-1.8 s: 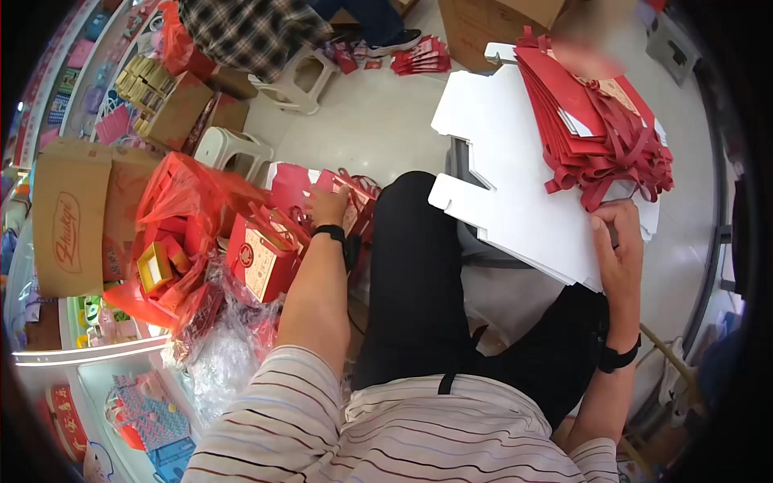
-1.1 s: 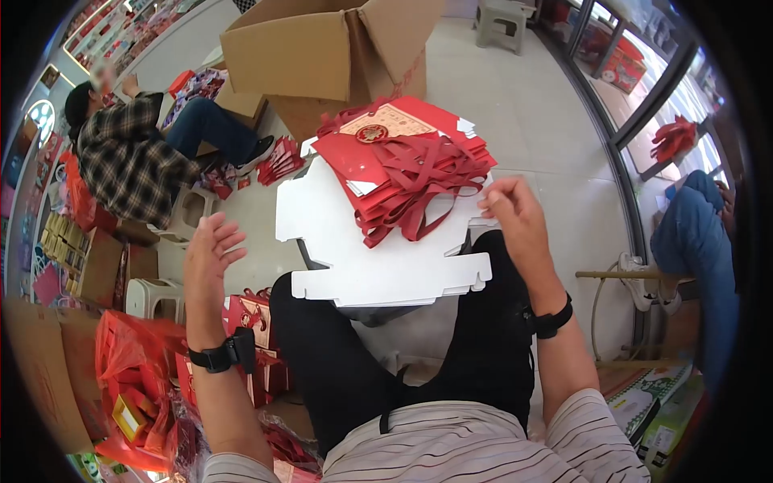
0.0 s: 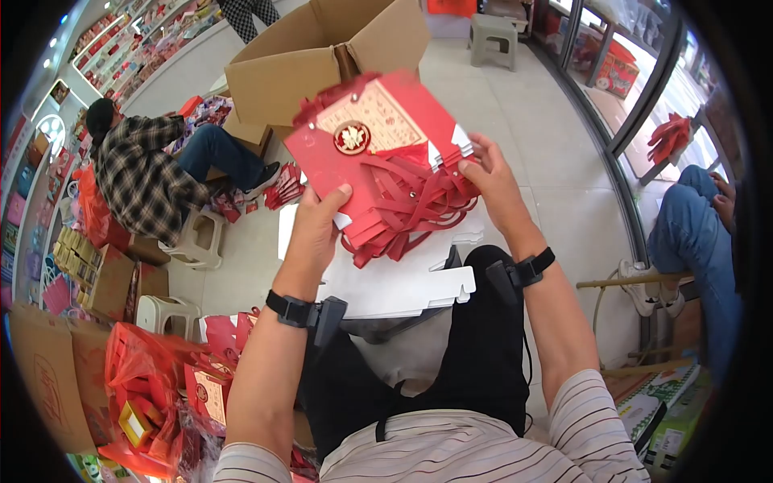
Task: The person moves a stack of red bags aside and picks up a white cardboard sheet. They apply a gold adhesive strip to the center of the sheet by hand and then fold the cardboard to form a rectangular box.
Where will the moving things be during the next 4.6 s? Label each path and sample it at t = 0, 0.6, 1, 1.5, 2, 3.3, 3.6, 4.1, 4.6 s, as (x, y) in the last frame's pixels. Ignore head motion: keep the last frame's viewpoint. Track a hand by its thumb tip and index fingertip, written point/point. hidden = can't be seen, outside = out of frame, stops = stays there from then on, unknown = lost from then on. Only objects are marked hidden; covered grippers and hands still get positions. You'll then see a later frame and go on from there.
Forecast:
stack of flat red gift bags: (380, 163) (377, 193) (231, 323) (219, 468) (259, 469) (277, 467) stops
white and gold cardboard sheet: (380, 268) (380, 268) (380, 268) (380, 268) (380, 268) (365, 242) (363, 237) (364, 233) (367, 222)
left hand: (344, 184)/(341, 167) (347, 249)/(314, 213) (199, 377)/(185, 339) outside outside (331, 331)/(319, 281) (344, 334)/(339, 292) (340, 310)/(337, 293) (342, 268)/(329, 268)
right hand: (461, 162)/(468, 136) (451, 235)/(441, 213) (448, 246)/(432, 213) (344, 324)/(325, 280) (373, 291)/(362, 265) (437, 311)/(430, 271) (428, 312)/(419, 278) (426, 291)/(421, 275) (412, 251)/(418, 245)

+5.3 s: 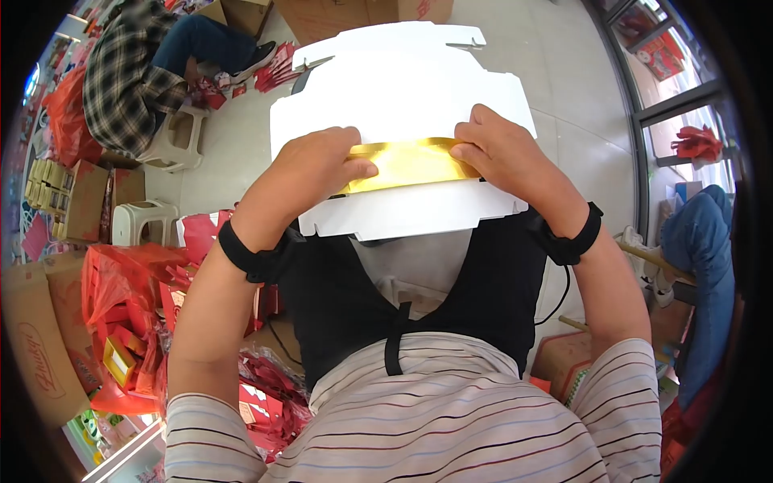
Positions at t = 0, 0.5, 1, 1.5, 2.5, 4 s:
white and gold cardboard sheet: (399, 106) (408, 102) (407, 102) (409, 103) (404, 100) (417, 109)
left hand: (372, 167)/(347, 158) (395, 161)/(368, 156) (392, 155)/(366, 150) (389, 156)/(375, 139) (395, 181)/(403, 154) (391, 212)/(385, 160)
right hand: (458, 150)/(465, 148) (458, 150)/(462, 147) (456, 147)/(460, 144) (454, 149)/(457, 143) (451, 174)/(439, 152) (466, 212)/(469, 165)

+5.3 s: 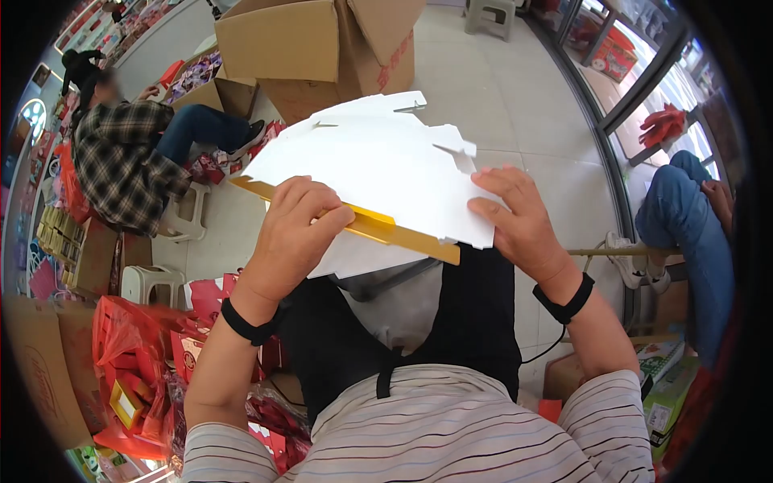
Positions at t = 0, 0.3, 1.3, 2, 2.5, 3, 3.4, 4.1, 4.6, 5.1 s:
left hand: (331, 219)/(344, 217) (310, 199)/(321, 189) (343, 227)/(334, 227) (348, 222)/(326, 229) (351, 223)/(329, 227) (349, 230)/(340, 212) (350, 243)/(352, 218) (348, 231)/(348, 220) (355, 234)/(352, 212) (360, 267)/(351, 228)
right hand: (487, 214)/(481, 204) (413, 264)/(405, 253) (389, 218)/(398, 215) (391, 210)/(405, 208) (393, 214)/(402, 207) (391, 216)/(396, 199) (395, 229)/(391, 210) (405, 219)/(405, 212) (389, 236)/(384, 206) (414, 256)/(406, 220)

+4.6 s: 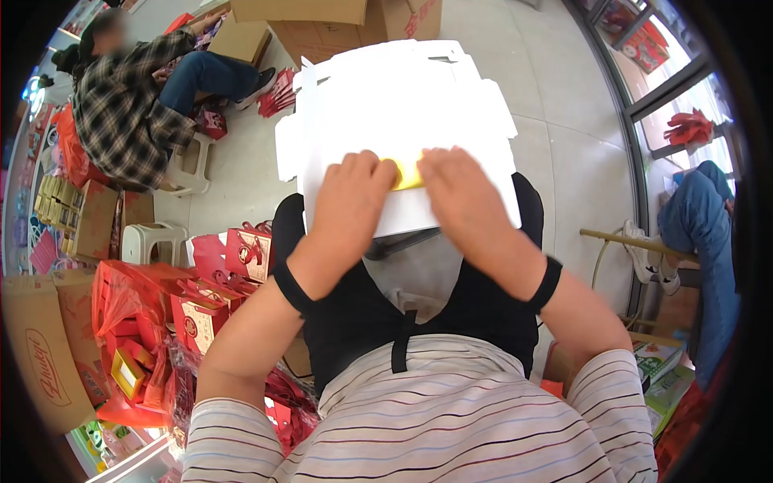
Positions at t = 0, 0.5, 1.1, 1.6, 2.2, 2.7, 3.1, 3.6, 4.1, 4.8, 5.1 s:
white and gold cardboard sheet: (401, 130) (406, 128) (401, 127) (411, 124) (388, 154) (395, 131) (399, 124) (390, 121) (388, 124) (392, 121) (391, 118)
left hand: (384, 191)/(383, 166) (387, 228)/(380, 184) (395, 229)/(382, 185) (382, 185)/(398, 162) (276, 138)/(295, 107) (358, 221)/(362, 201) (362, 174)/(346, 172) (364, 170)/(344, 176) (365, 173)/(342, 178) (369, 203)/(371, 179) (368, 204)/(370, 181)
right hand: (425, 197)/(423, 162) (449, 221)/(444, 180) (465, 210)/(458, 171) (524, 182)/(506, 144) (463, 212)/(449, 195) (468, 199)/(460, 187) (446, 162)/(454, 156) (436, 164)/(443, 157) (434, 167)/(440, 159) (442, 178)/(442, 150) (429, 197)/(426, 168)

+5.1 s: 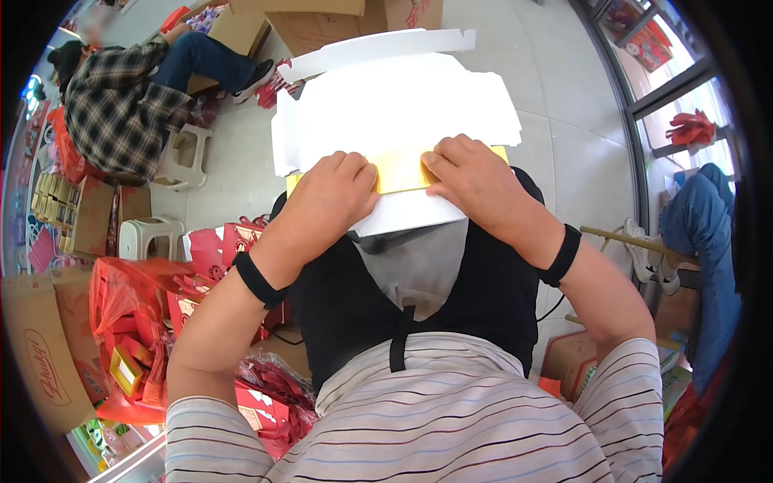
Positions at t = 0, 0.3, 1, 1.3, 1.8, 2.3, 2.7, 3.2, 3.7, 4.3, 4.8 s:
white and gold cardboard sheet: (394, 111) (396, 110) (400, 121) (398, 122) (404, 121) (397, 126) (405, 120) (407, 117) (394, 129) (384, 110) (385, 104)
left hand: (368, 200)/(371, 176) (369, 194)/(372, 171) (373, 180)/(360, 175) (370, 169)/(360, 147) (381, 215)/(377, 170) (393, 223)/(388, 177) (392, 188)/(394, 148) (334, 137)/(352, 129) (363, 205)/(366, 197) (373, 182)/(356, 184) (376, 174)/(347, 181)
right hand: (432, 194)/(430, 164) (439, 184)/(429, 162) (447, 175)/(441, 162) (445, 162)/(439, 142) (431, 225)/(438, 169) (439, 228)/(430, 179) (469, 217)/(460, 173) (511, 191)/(503, 172) (431, 243)/(424, 223) (423, 176)/(433, 171) (420, 163)/(440, 156)

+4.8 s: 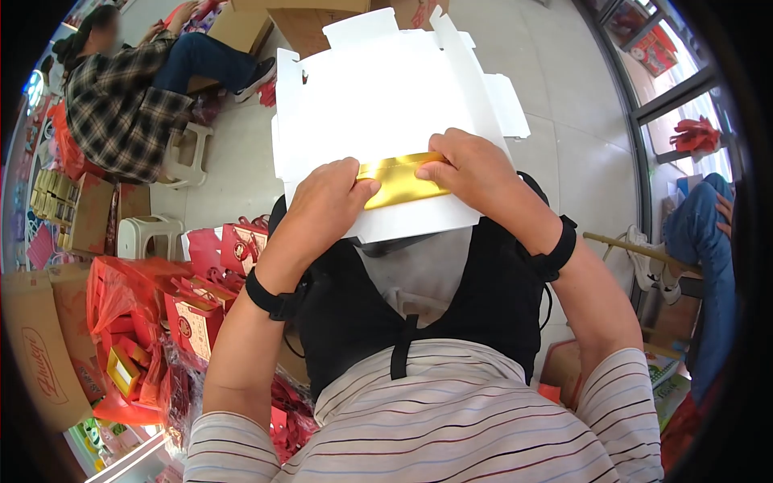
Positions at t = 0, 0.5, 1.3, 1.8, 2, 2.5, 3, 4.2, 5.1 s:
white and gold cardboard sheet: (386, 109) (384, 110) (387, 111) (389, 111) (386, 112) (387, 106) (401, 127) stops
left hand: (375, 182)/(345, 189) (370, 180)/(348, 185) (380, 195)/(383, 166) (390, 208)/(392, 171) (381, 209)/(389, 171) (380, 199)/(389, 177) (381, 215)/(392, 202) (376, 168)/(363, 147) (415, 236)/(417, 185)
right hand: (422, 171)/(442, 163) (419, 169)/(433, 165) (419, 170)/(433, 161) (436, 159)/(446, 152) (434, 171)/(440, 156) (440, 185)/(425, 168) (454, 213)/(444, 198) (445, 171)/(454, 147) (441, 226)/(434, 184)

